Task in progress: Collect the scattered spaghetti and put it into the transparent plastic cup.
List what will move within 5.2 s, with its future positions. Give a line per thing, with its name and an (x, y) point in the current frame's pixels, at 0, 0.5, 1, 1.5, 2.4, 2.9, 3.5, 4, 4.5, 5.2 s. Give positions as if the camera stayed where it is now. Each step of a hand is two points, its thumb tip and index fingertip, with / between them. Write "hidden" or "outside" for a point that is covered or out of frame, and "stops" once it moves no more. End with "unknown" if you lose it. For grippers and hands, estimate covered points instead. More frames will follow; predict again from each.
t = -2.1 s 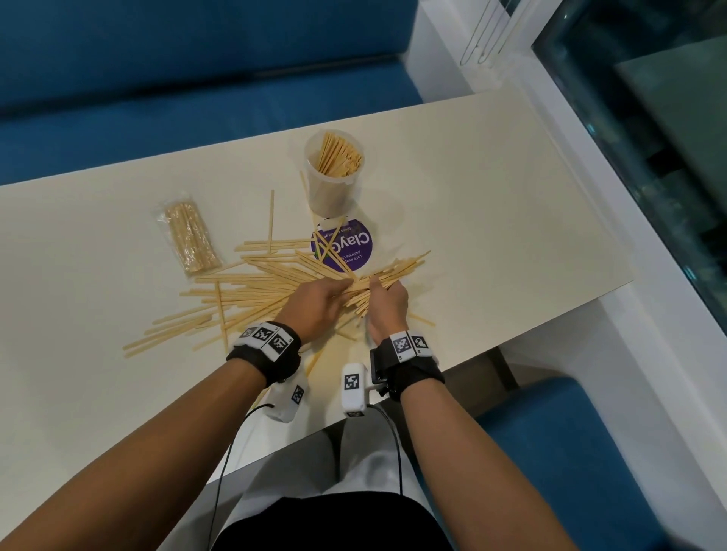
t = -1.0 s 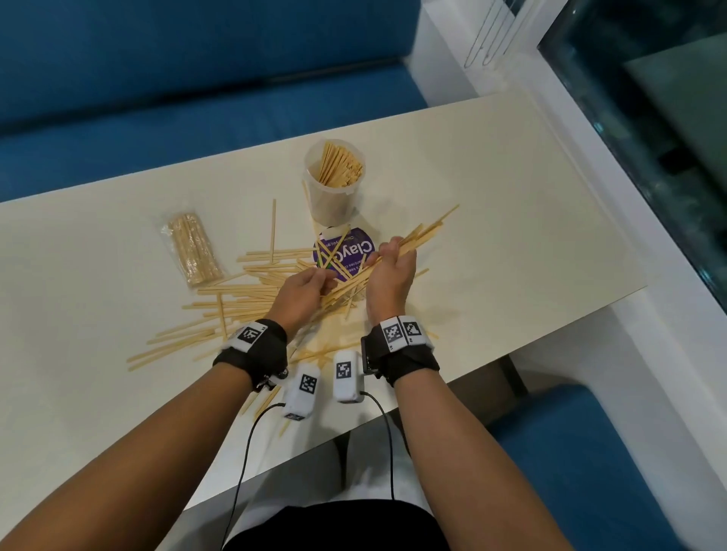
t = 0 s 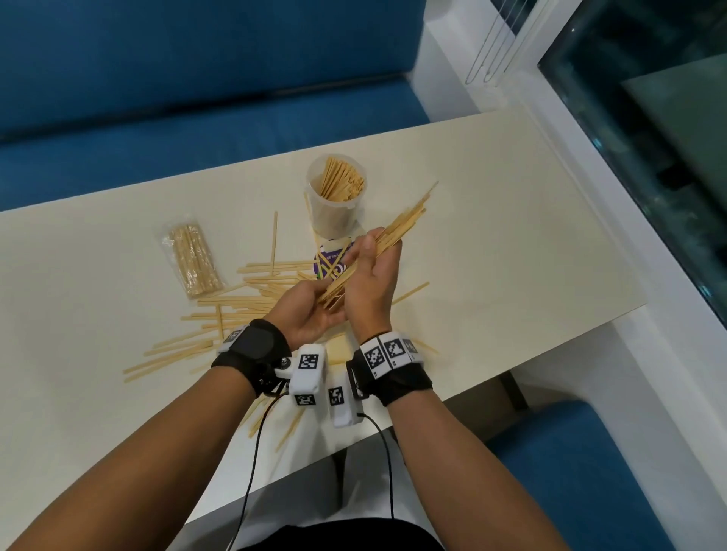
bunch of dry spaghetti: (375, 250) (353, 252) (336, 269) (335, 268) (349, 135) (357, 118) (338, 176) (330, 176) (330, 175) hidden
left hand: (334, 282)/(351, 283) (336, 295)/(357, 290) (327, 283)/(346, 277) (328, 284)/(347, 275) (319, 165)/(331, 159) (301, 150)/(308, 140) (344, 205)/(316, 155) (341, 206)/(314, 156) (347, 208)/(314, 158) (347, 208)/(314, 159)
right hand: (374, 239)/(368, 238) (334, 249)/(344, 240) (319, 268)/(312, 271) (316, 263)/(315, 261) (343, 115)/(339, 124) (348, 106)/(348, 109) (323, 177)/(331, 161) (345, 172)/(340, 165) (344, 188)/(334, 177) (343, 176)/(338, 169)

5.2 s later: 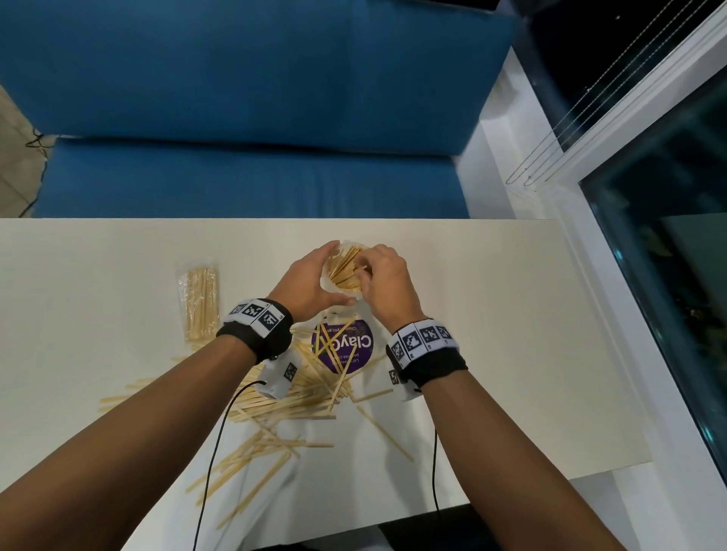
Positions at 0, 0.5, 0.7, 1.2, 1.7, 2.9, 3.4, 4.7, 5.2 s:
left hand: (356, 298)/(337, 243) (357, 300)/(336, 244) (356, 299)/(337, 244) (347, 296)/(338, 245) (358, 299)/(337, 245) (357, 299)/(337, 246) (354, 299)/(334, 247) (269, 389)/(271, 385) (246, 449)/(245, 435)
right hand: (359, 267)/(356, 259) (358, 260)/(354, 259) (350, 262)/(351, 257) (332, 284)/(330, 280) (361, 252)/(364, 255) (371, 258)/(375, 246) (352, 276)/(351, 266) (308, 397)/(307, 395) (276, 450)/(279, 447)

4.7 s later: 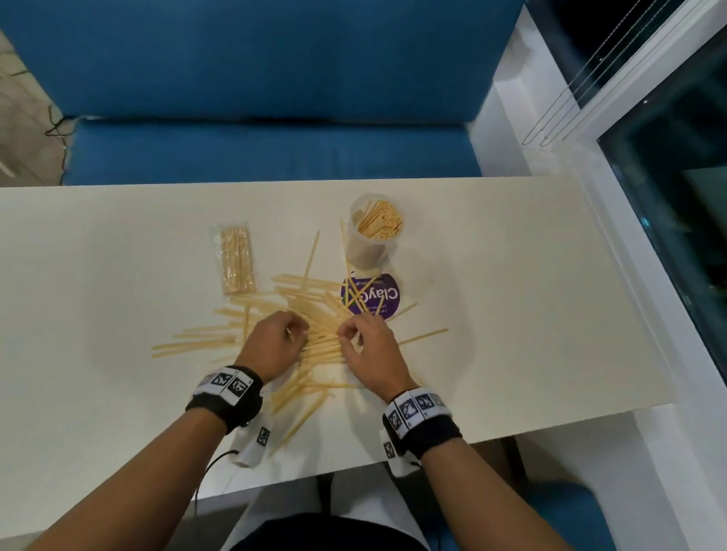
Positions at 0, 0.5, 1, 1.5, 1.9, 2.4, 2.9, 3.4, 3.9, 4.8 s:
left hand: (305, 335)/(307, 330) (287, 389)/(285, 378) (300, 390)/(293, 365) (318, 369)/(309, 361) (330, 371)/(320, 368) (333, 357)/(334, 347) (325, 377)/(321, 358) (326, 361)/(318, 358) (314, 355)/(317, 349) (314, 346)/(321, 330)
right hand: (343, 339)/(342, 336) (314, 390)/(318, 387) (419, 387)/(427, 362) (412, 351)/(404, 338) (396, 372)/(394, 374) (354, 380)/(354, 377) (390, 329)/(374, 307) (405, 346)/(406, 343) (405, 335)/(397, 334) (358, 374)/(360, 369)

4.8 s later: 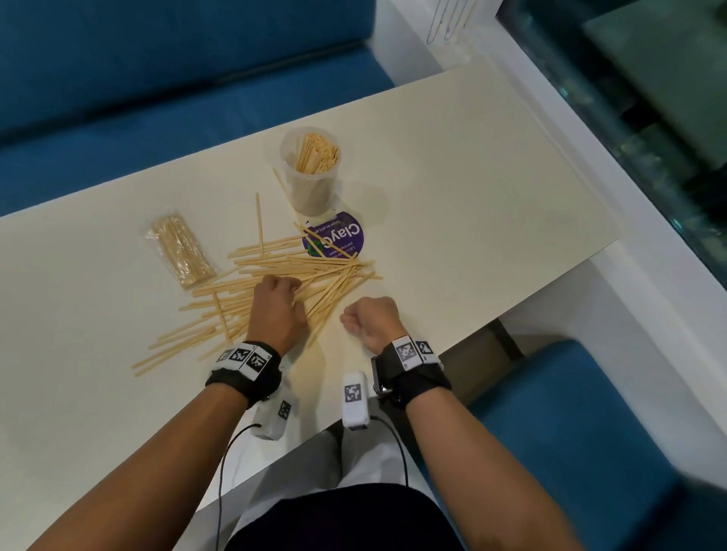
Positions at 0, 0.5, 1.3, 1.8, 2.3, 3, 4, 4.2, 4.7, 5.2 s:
bunch of dry spaghetti: (329, 298) (330, 278) (333, 275) (334, 284) (337, 282) (349, 254) (335, 227) (328, 238) (325, 242) (334, 247)
left hand: (298, 303)/(299, 286) (311, 302)/(309, 292) (315, 301)/(322, 297) (319, 301)/(320, 289) (312, 293)/(319, 280) (305, 273)/(320, 283) (321, 262)/(340, 249) (318, 263)/(340, 254) (319, 265)/(341, 259) (320, 282)/(336, 274)
right hand: (350, 313)/(350, 308) (324, 288)/(326, 285) (322, 293)/(330, 293) (316, 287)/(323, 297) (326, 270)/(331, 281) (361, 236)/(350, 239) (314, 227)/(317, 214) (317, 219)/(311, 246) (318, 228)/(312, 223) (324, 208)/(327, 254)

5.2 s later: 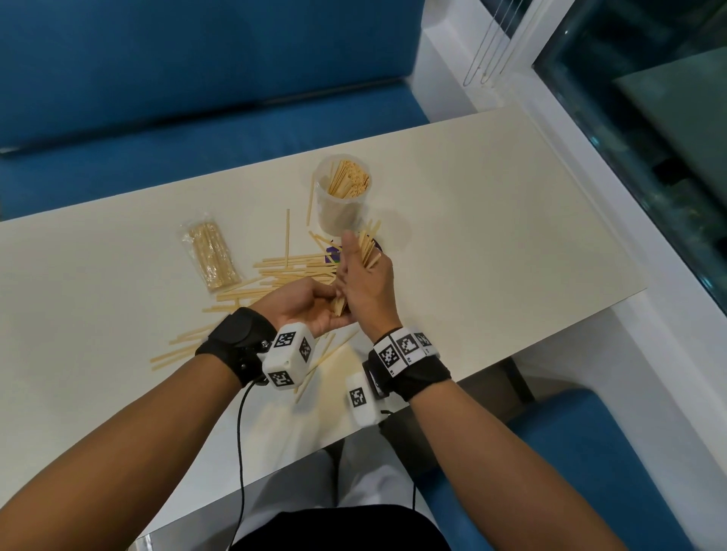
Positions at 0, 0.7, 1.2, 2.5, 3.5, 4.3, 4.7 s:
bunch of dry spaghetti: (356, 268) (375, 364) (380, 344) (381, 304) (375, 284) (348, 312) (353, 314)
left hand: (338, 299)/(354, 294) (299, 330)/(309, 334) (336, 356)/(307, 348) (313, 340)/(313, 329) (323, 306)/(327, 319) (337, 289)/(348, 295) (348, 296)/(346, 279)
right hand: (351, 232)/(348, 274) (361, 347)/(350, 348) (371, 327)/(361, 326) (352, 294)/(367, 301) (347, 278)/(351, 286) (345, 288)/(328, 296) (347, 291)/(338, 294)

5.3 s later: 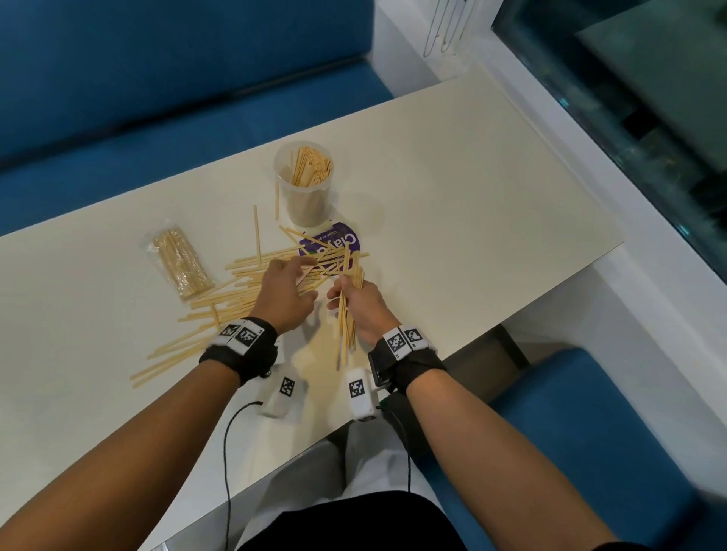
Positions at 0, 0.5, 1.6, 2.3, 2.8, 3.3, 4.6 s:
bunch of dry spaghetti: (348, 304) (372, 266) (376, 150) (318, 200) (294, 173) (297, 146) hidden
left hand: (316, 292)/(313, 264) (329, 250)/(329, 250) (338, 203)/(352, 216) (314, 222)/(337, 217) (282, 179)/(301, 178) (278, 159)/(295, 164) (228, 243)/(239, 237)
right hand: (343, 278)/(330, 291) (368, 241)/(357, 254) (368, 126)/(360, 164) (291, 158)/(298, 196) (263, 141)/(279, 166) (293, 130)/(291, 128) (311, 201)/(301, 201)

